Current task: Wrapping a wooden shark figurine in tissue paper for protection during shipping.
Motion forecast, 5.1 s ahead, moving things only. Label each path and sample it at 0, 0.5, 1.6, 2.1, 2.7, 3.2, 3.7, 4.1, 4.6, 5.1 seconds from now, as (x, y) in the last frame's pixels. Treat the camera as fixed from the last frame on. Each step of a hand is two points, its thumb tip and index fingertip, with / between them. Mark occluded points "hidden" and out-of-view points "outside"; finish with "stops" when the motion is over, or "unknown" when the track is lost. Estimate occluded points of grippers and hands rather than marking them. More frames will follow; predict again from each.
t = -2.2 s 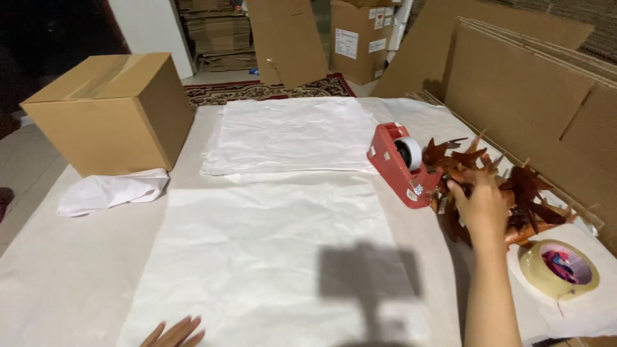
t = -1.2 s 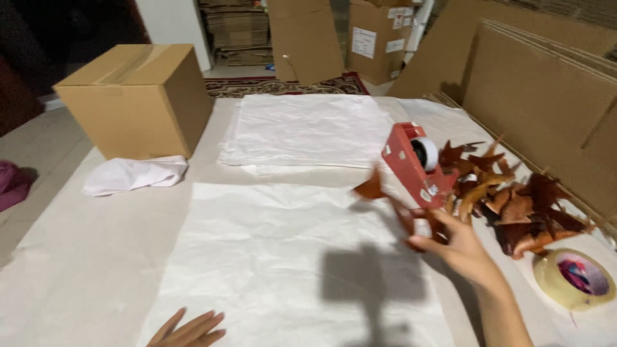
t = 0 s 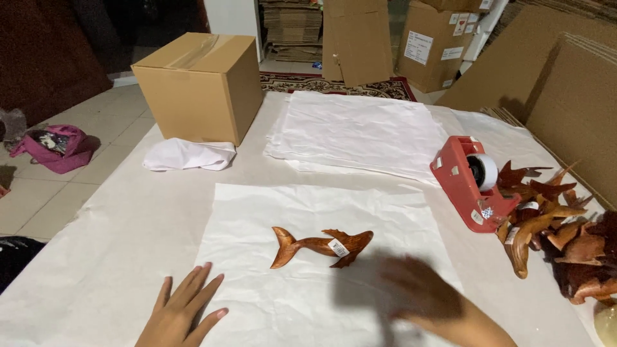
white tissue paper sheet: (323, 270) (323, 270) (328, 290) (324, 262) (326, 239) (322, 231) (323, 234) (322, 232) (336, 240) (336, 252)
left hand: (223, 312)/(223, 275) outside/(233, 330) outside/(226, 345) (216, 312)/(227, 300) (243, 231)/(242, 232) (342, 248)/(349, 241) (345, 251)/(350, 242) (347, 253)/(350, 243) (347, 252)/(351, 241) (250, 251)/(261, 225)
right hand: (391, 319)/(380, 273) (414, 342)/(398, 297) (390, 332)/(374, 293) (458, 304)/(446, 293) (406, 235)/(402, 232) (397, 222)/(394, 223) (373, 208)/(369, 205) (353, 208)/(354, 199) (358, 233)/(362, 227) (369, 281)/(360, 255)

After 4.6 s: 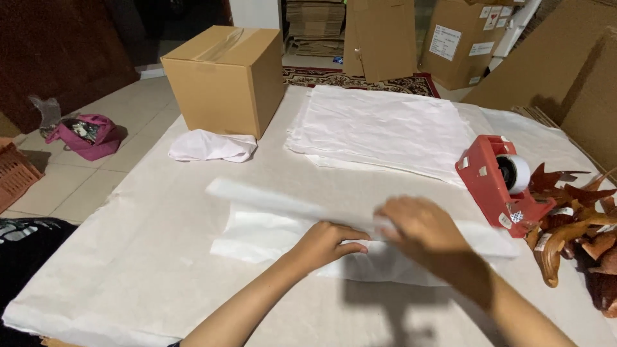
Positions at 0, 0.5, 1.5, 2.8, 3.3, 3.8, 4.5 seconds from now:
white tissue paper sheet: (355, 237) (355, 249) (351, 264) (349, 272) (352, 272) (354, 261) (350, 257)
left hand: (366, 250)/(371, 239) (269, 243)/(279, 218) (345, 274)/(357, 252) (351, 284)/(365, 265) (312, 303)/(321, 289) (326, 266)/(331, 261) (330, 231)/(332, 221)
right hand: (379, 231)/(384, 225) (388, 280)/(379, 254) (397, 296)/(383, 271) (386, 282)/(374, 246) (365, 270)/(350, 245) (370, 261)/(350, 233) (411, 262)/(402, 248)

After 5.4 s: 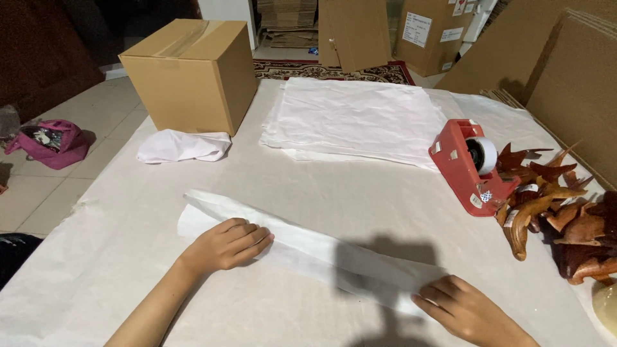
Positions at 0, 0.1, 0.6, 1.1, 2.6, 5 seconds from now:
white tissue paper sheet: (313, 254) (315, 255) (312, 256) (318, 247) (325, 250) (325, 254)
left hand: (267, 237)/(268, 238) (268, 238)/(267, 239) (267, 241)/(266, 242) (297, 257)/(309, 244) (303, 251)/(329, 240) (307, 254)/(329, 240)
right hand: (432, 304)/(415, 295) (432, 303)/(423, 296) (361, 269)/(354, 248) (363, 294)/(352, 286) (378, 346)/(361, 311) outside/(325, 324)

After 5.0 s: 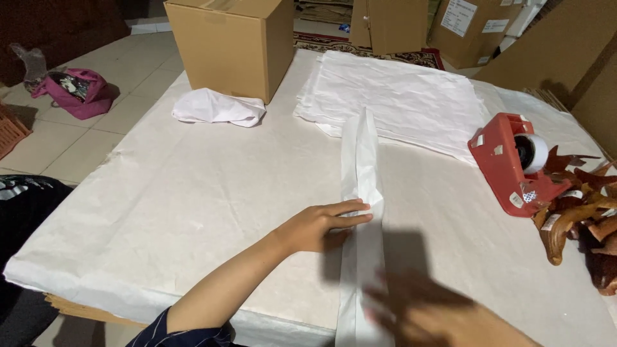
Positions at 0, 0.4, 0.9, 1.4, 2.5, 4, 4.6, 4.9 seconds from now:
white tissue paper sheet: (362, 231) (364, 227) (363, 210) (362, 213) (366, 223) (364, 219) (364, 220) (356, 212)
left hand: (343, 229)/(369, 218) (343, 229)/(368, 219) (345, 229)/(363, 230) (344, 230)/(369, 221) (354, 265)/(371, 215) (346, 299)/(369, 217) (347, 269)/(372, 225) (357, 253)/(371, 226)
right hand: (399, 332)/(362, 299) (372, 313)/(345, 300) (372, 272)/(357, 270) (382, 289)/(363, 264) (400, 341)/(387, 341) (386, 320)/(360, 294) (375, 289)/(354, 279) (390, 268)/(380, 251)

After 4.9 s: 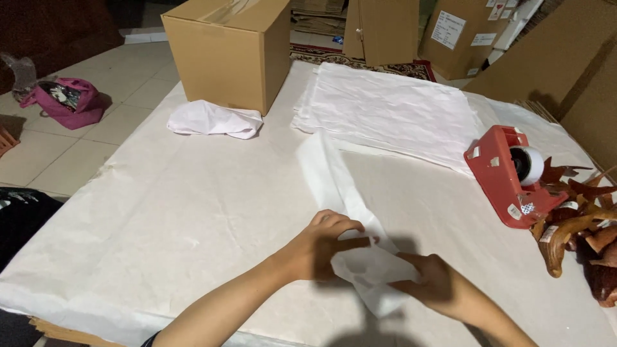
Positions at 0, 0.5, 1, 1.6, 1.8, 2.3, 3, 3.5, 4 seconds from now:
white tissue paper sheet: (355, 227) (349, 225) (348, 221) (363, 204) (372, 185) (374, 202) (376, 214) (405, 239) (406, 238)
left hand: (356, 269)/(370, 241) (353, 270)/(355, 246) (339, 231)/(353, 227) (339, 210)/(322, 186) (374, 237)/(340, 187) (381, 231)/(376, 212) (387, 239)/(384, 218) (409, 278)/(406, 253) (407, 281)/(406, 249)
right hand: (390, 284)/(380, 266) (371, 264)/(380, 241) (370, 256)/(376, 220) (392, 227)/(389, 224) (393, 221)/(388, 213) (377, 248)/(369, 228) (389, 234)/(384, 220) (419, 216)/(398, 204) (427, 204)/(416, 192)

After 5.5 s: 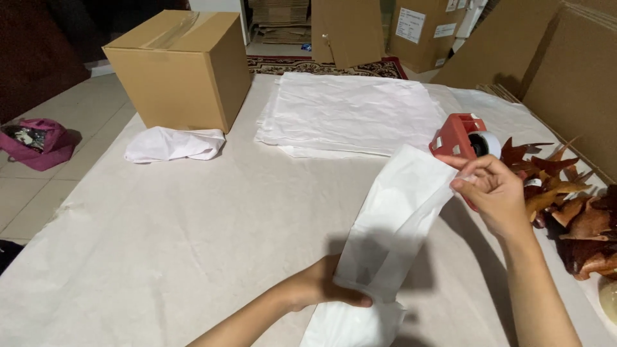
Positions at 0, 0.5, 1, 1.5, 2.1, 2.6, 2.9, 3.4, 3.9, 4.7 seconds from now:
white tissue paper sheet: (386, 251) (386, 256) (384, 257) (373, 243) (373, 239) (374, 239) (364, 264) (348, 272) (339, 264) (346, 244)
left hand: (368, 306)/(377, 269) (370, 310)/(378, 275) (371, 292)/(373, 270) (373, 281)/(375, 255) (372, 275)/(374, 252) (371, 280)/(375, 257) (367, 281)/(372, 258) (352, 251)/(357, 243) (324, 216)/(348, 226) (329, 265)/(319, 206)
right hand: (452, 184)/(463, 181) (449, 186)/(452, 188) (437, 174)/(450, 172) (385, 215)/(369, 208) (377, 224)/(369, 216) (381, 223)/(377, 201) (382, 226)/(365, 210) (367, 273)/(351, 235) (362, 279)/(340, 254) (354, 254)/(346, 255)

